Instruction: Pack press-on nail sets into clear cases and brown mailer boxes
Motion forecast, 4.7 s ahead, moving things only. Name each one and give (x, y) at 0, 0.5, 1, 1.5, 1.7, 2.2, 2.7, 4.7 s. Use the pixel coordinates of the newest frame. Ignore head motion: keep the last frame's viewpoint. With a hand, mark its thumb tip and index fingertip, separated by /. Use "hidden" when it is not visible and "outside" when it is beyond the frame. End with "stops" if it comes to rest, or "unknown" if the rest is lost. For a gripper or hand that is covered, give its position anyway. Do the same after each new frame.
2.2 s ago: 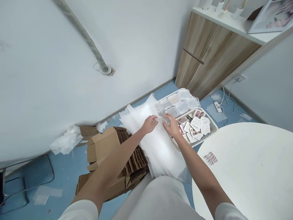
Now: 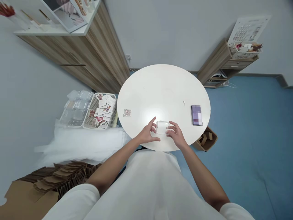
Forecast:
left hand: (160, 140)/(156, 118) (155, 139)/(157, 124) (158, 138)/(159, 119) (162, 139)/(161, 121) (161, 140)/(161, 121) (161, 141)/(160, 121) (160, 139)/(159, 120) (157, 135)/(157, 128)
right hand: (168, 131)/(169, 122) (160, 142)/(161, 130) (163, 137)/(164, 129) (165, 139)/(166, 129) (164, 139)/(166, 129) (164, 140)/(166, 130) (163, 139)/(164, 128) (164, 134)/(164, 131)

